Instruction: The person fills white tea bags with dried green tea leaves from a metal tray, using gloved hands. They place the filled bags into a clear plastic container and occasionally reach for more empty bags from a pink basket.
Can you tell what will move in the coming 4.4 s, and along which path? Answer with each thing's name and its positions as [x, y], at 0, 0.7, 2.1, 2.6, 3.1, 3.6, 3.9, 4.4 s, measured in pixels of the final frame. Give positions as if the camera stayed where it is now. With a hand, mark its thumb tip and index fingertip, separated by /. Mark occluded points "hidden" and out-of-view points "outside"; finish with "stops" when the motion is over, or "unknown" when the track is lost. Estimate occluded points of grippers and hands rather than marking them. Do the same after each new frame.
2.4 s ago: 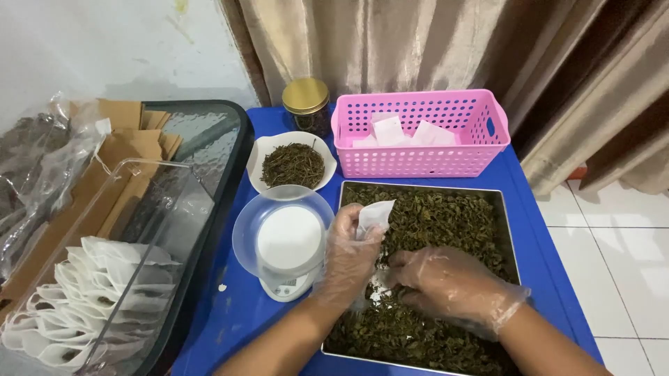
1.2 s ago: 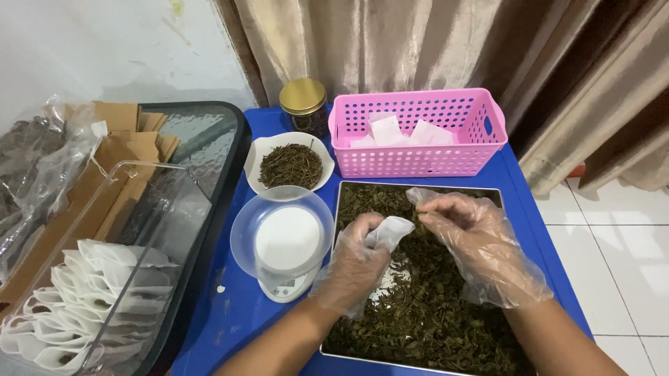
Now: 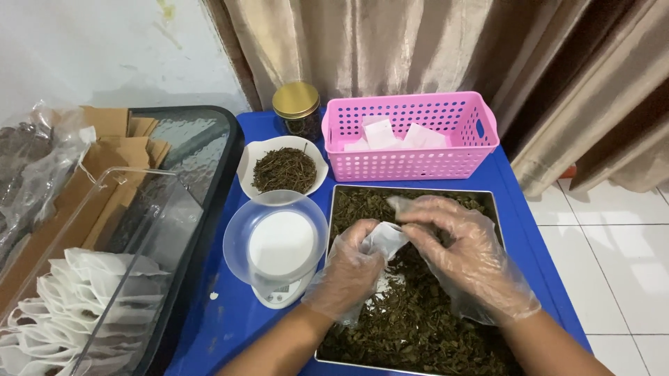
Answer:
left hand: [385, 245]/[392, 237] [389, 250]/[388, 233] [384, 244]/[385, 230] [381, 249]/[392, 236] [382, 249]/[394, 240] [388, 241]/[390, 235] [387, 243]/[393, 239] [393, 233]/[392, 240]
right hand: [405, 235]/[395, 220] [409, 229]/[400, 211] [409, 226]/[408, 212] [405, 234]/[404, 224] [404, 239]/[392, 226] [406, 238]/[400, 228] [399, 243]/[391, 231] [409, 242]/[392, 232]

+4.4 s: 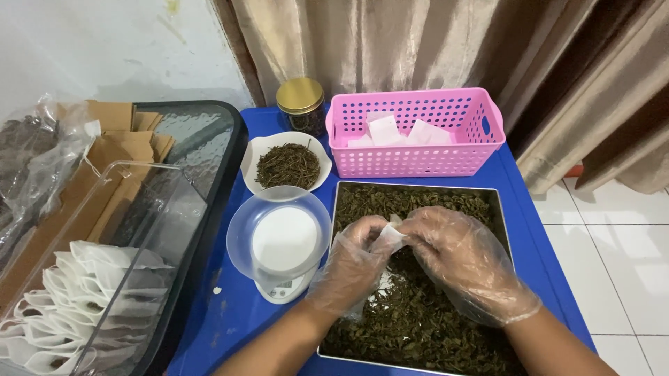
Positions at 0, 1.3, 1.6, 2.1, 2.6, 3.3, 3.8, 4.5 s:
white tea bag: [389, 238] [376, 224] [380, 231] [392, 230] stops
pinch of dried tea leaves: hidden hidden hidden [422, 214] [409, 222] [407, 223] [407, 223] hidden
left hand: [398, 230]/[397, 237] [385, 231]/[368, 207] [387, 228]/[380, 225] [393, 240]/[390, 225] [391, 243]/[390, 225] [393, 243]/[392, 225] [399, 243]/[395, 231] [390, 234]/[393, 231]
right hand: [414, 239]/[397, 229] [403, 276]/[382, 277] [398, 282]/[390, 288] [426, 214]/[422, 204] [415, 222]/[405, 217] [411, 224]/[403, 216] [409, 223]/[404, 214] [408, 222]/[403, 221]

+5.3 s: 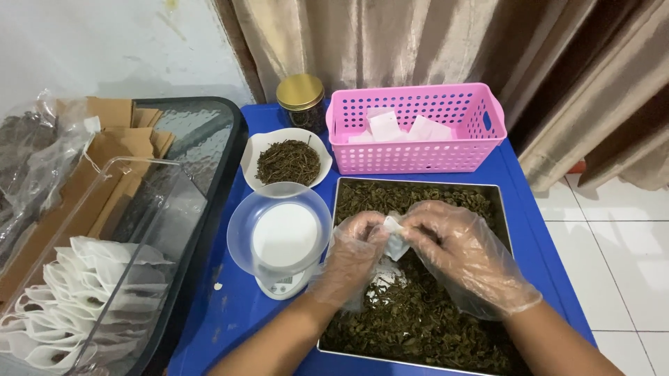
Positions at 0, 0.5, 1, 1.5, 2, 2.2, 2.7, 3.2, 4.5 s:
white tea bag: [395, 239] [378, 218] [375, 218] [383, 224] [375, 222] [373, 221] [383, 227] [391, 233] [388, 234]
left hand: [392, 230]/[399, 230] [381, 219]/[373, 212] [377, 219]/[372, 209] [378, 228]/[381, 218] [369, 223]/[373, 214] [367, 220]/[371, 214] [376, 229]/[382, 217] [382, 235]/[390, 228] [386, 232]/[388, 230]
right hand: [404, 234]/[399, 233] [406, 245]/[399, 242] [410, 249]/[396, 245] [415, 213]/[412, 199] [409, 236]/[402, 231] [407, 286]/[387, 279] [408, 217]/[405, 205] [411, 220]/[403, 207] [412, 231]/[397, 221]

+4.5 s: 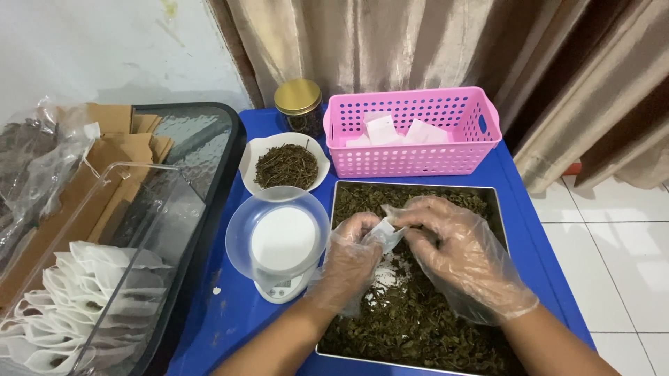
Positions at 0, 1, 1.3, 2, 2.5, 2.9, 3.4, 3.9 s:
white tea bag: [385, 236] [390, 236] [392, 239] [394, 248] [388, 242] [385, 239] [392, 250] [386, 241]
left hand: [383, 234]/[385, 232] [393, 235]/[385, 234] [396, 236]/[393, 234] [393, 239]/[395, 239] [387, 232]/[388, 232] [384, 228]/[388, 234] [402, 245]/[399, 235] [394, 239]/[391, 224]
right hand: [409, 233]/[394, 223] [404, 228]/[397, 226] [402, 229]/[396, 230] [409, 235]/[400, 230] [396, 242]/[395, 240] [395, 239]/[391, 241] [395, 237]/[397, 234] [400, 228]/[394, 228]

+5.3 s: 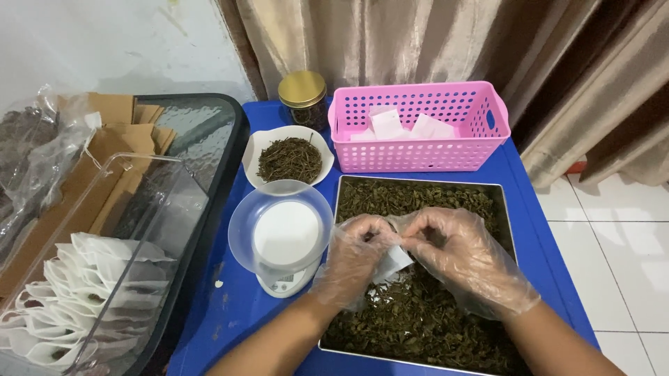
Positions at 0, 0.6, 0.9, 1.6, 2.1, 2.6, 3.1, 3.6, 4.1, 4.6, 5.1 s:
white tea bag: [393, 260] [392, 259] [393, 257] [390, 241] [400, 233] [394, 229] [410, 230] [368, 227] [280, 235] stops
left hand: [400, 236]/[396, 239] [401, 248]/[397, 242] [396, 242]/[392, 238] [403, 242]/[394, 217] [410, 244]/[401, 230] [400, 236]/[397, 224] [409, 267]/[418, 266] [401, 313]/[409, 304] [411, 275]/[422, 272] [391, 290]/[400, 283] [391, 290]/[404, 286]
right hand: [398, 239]/[399, 239] [394, 242]/[396, 240] [391, 247]/[391, 248] [408, 249]/[403, 251] [404, 233]/[396, 224] [406, 218]/[400, 219] [414, 218]/[416, 223] [377, 240]/[363, 243] [316, 209]/[297, 187] [413, 290]/[414, 277] [427, 281]/[424, 288]

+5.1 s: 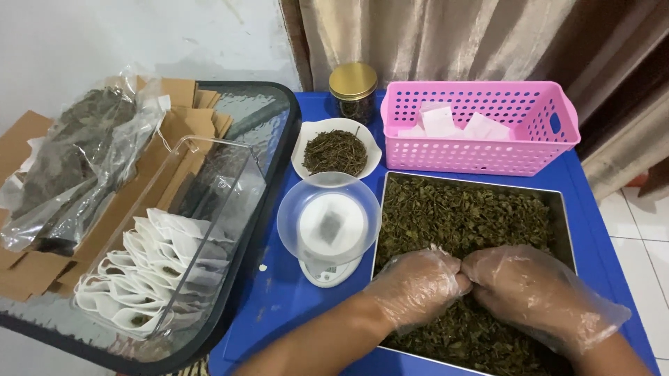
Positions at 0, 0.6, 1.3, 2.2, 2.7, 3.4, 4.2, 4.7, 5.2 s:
white tea bag: [329, 227] [329, 227] [329, 227] [329, 227] [329, 227] [329, 227] [322, 216] [268, 164] hidden
left hand: [440, 291]/[455, 288] [449, 296]/[459, 284] [457, 284]/[481, 250] [448, 275]/[461, 228] [445, 273]/[444, 267] [463, 270]/[464, 265] [457, 291]/[461, 287] [400, 330]/[401, 303] [159, 327]/[7, 310]
right hand: [483, 286]/[478, 293] [481, 279]/[479, 277] [485, 246]/[472, 239] [466, 271]/[446, 241] [467, 275]/[460, 253] [451, 212]/[416, 196] [300, 228]/[290, 195] [219, 154]/[228, 160] [163, 177]/[168, 178]

